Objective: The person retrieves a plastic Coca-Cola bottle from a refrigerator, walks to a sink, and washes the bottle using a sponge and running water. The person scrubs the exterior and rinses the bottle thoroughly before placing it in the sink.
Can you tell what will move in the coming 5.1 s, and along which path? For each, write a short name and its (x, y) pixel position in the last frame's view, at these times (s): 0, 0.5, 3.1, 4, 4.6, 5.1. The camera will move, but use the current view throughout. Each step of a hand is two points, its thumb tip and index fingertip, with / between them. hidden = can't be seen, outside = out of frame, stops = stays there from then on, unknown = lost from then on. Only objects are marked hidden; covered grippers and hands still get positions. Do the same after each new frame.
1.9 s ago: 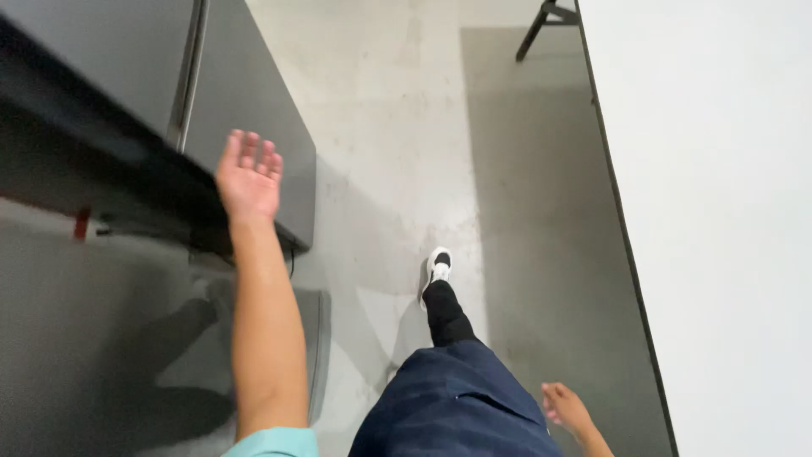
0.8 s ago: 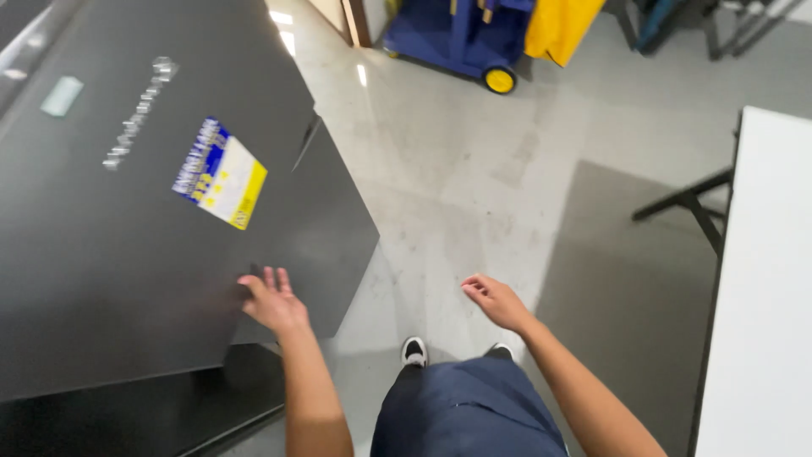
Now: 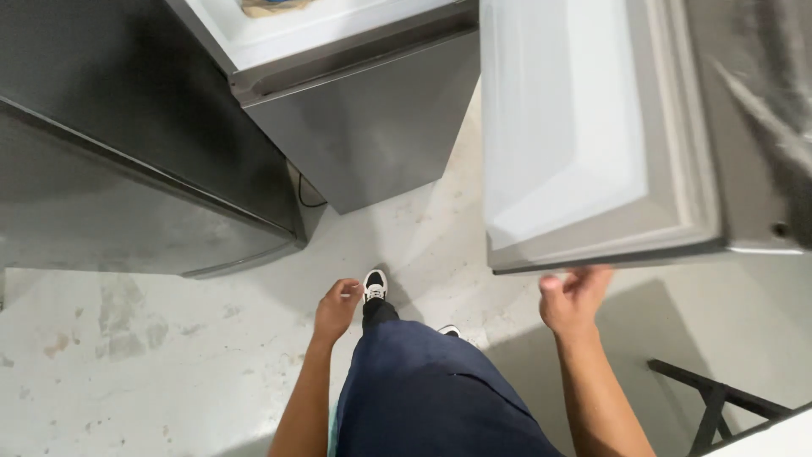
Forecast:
gray upper freezer door with energy label: (596, 133) (631, 131) (475, 221) (246, 86) hidden hidden
gray lower refrigerator door with shelves: (368, 133) (368, 133) (368, 133) (368, 133) (158, 126) (247, 153)
left hand: (364, 289)/(359, 284) (350, 261)/(347, 259) (202, 363)/(200, 365) (193, 344)/(198, 348) (243, 157)/(243, 147) (135, 341)/(143, 353)
right hand: (543, 283)/(587, 237) (627, 284)/(700, 274) (503, 264)/(504, 249) (209, 157)/(244, 134) (154, 77)/(142, 41) (239, 109)/(267, 84)

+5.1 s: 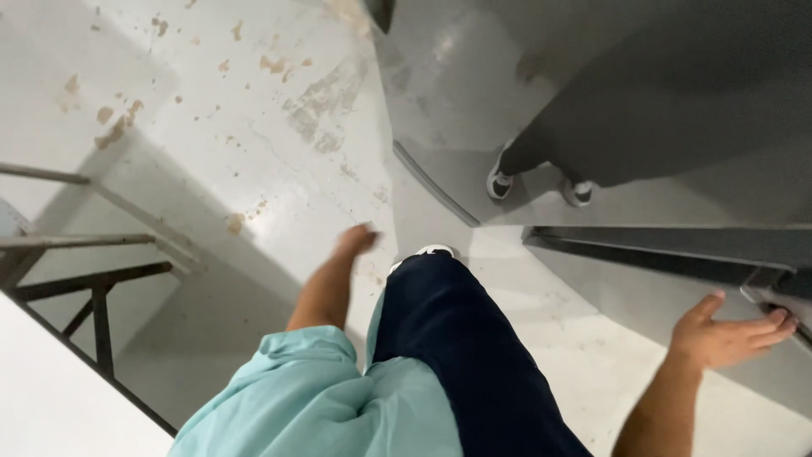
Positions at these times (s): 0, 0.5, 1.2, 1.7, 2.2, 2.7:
gray lower refrigerator door with shelves: (660, 294) (657, 303) (665, 333) (619, 404) (609, 452) outside
left hand: (381, 235)/(372, 243) (391, 239)/(382, 241) (394, 256)/(382, 256) (457, 241)/(449, 237) (400, 334)/(391, 328) (363, 363)/(358, 361)
right hand: (726, 289)/(785, 319) (739, 274)/(769, 311) (684, 340)/(732, 368) outside outside outside

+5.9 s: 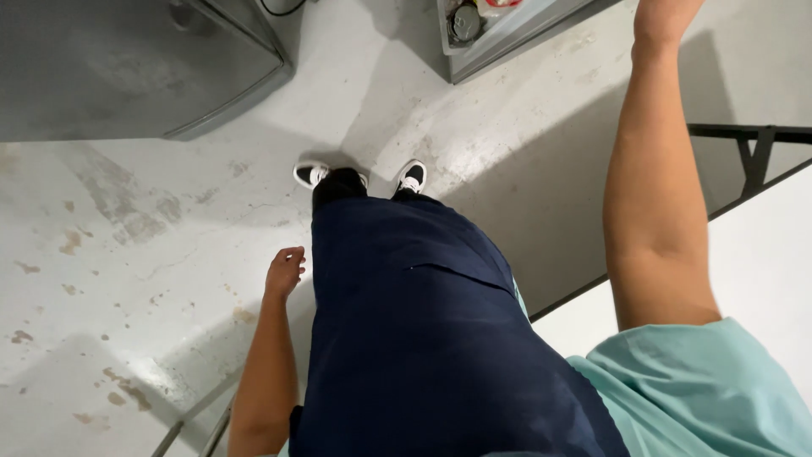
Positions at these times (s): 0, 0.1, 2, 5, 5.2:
left hand: (302, 248)/(299, 252) (299, 250)/(296, 254) (218, 338)/(239, 340) outside outside

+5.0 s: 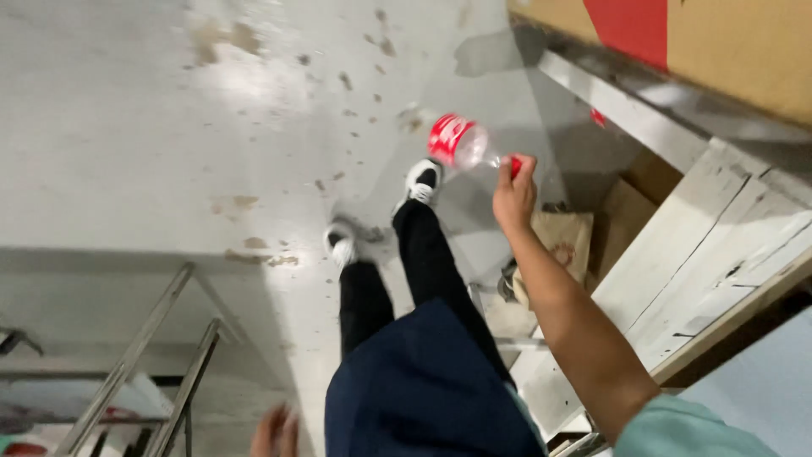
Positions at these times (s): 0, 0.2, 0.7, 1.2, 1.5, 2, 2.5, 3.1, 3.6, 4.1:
clear plastic Coca-Cola bottle: (454, 141) (352, 220) hidden hidden hidden hidden hidden hidden hidden hidden
red bottle cap: (515, 166) (486, 176) hidden hidden hidden hidden hidden hidden hidden hidden
left hand: (308, 411)/(289, 393) (331, 384)/(233, 355) unknown
right hand: (510, 157)/(514, 160) (474, 170)/(468, 175) unknown

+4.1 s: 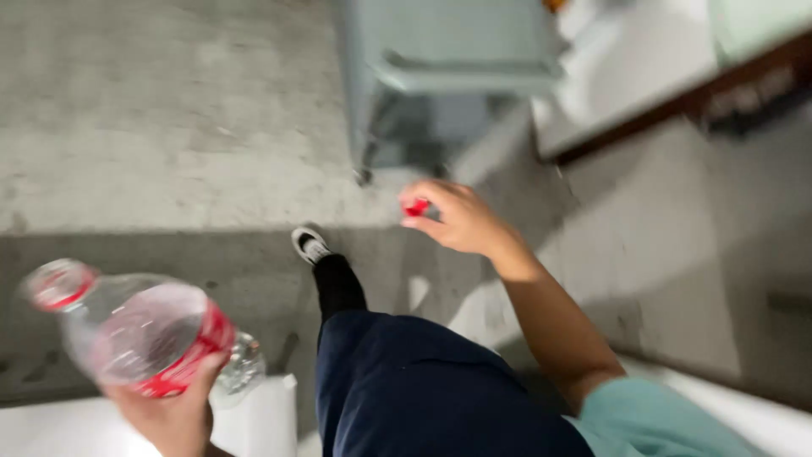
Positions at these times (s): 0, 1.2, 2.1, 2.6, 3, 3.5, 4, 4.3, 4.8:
clear plastic Coca-Cola bottle: (159, 336) outside outside outside outside outside outside outside outside
red bottle cap: (416, 207) outside outside outside outside outside outside outside outside
left hand: (215, 360)/(117, 343) outside outside outside outside outside outside outside outside
right hand: (409, 226)/(411, 208) outside outside outside outside outside outside outside outside

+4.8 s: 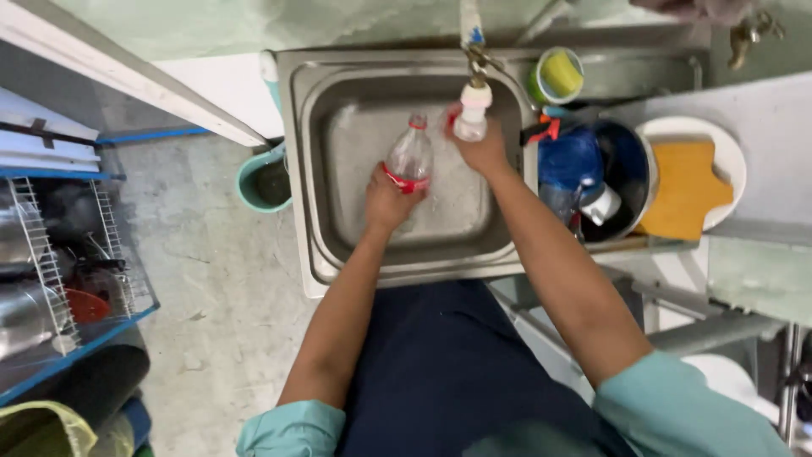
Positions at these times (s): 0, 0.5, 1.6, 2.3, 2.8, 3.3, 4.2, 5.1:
clear plastic Coca-Cola bottle: (409, 165) (413, 171) (406, 179) (408, 176) (409, 172) (412, 169) (432, 166) (431, 164)
red bottle cap: (452, 121) hidden (447, 138) hidden hidden hidden (467, 147) (463, 209)
left hand: (428, 192)/(385, 164) (429, 201)/(388, 168) (425, 203)/(384, 174) (427, 205)/(387, 173) (428, 204)/(386, 173) (426, 201)/(386, 170) (441, 196)/(412, 154) (451, 172)/(408, 120)
right hand: (441, 137)/(443, 122) (447, 141)/(460, 120) (430, 144)/(451, 120) (445, 136)/(461, 116) (438, 139)/(449, 116) (444, 124)/(456, 107) (465, 126)/(462, 129) (455, 215)/(455, 203)

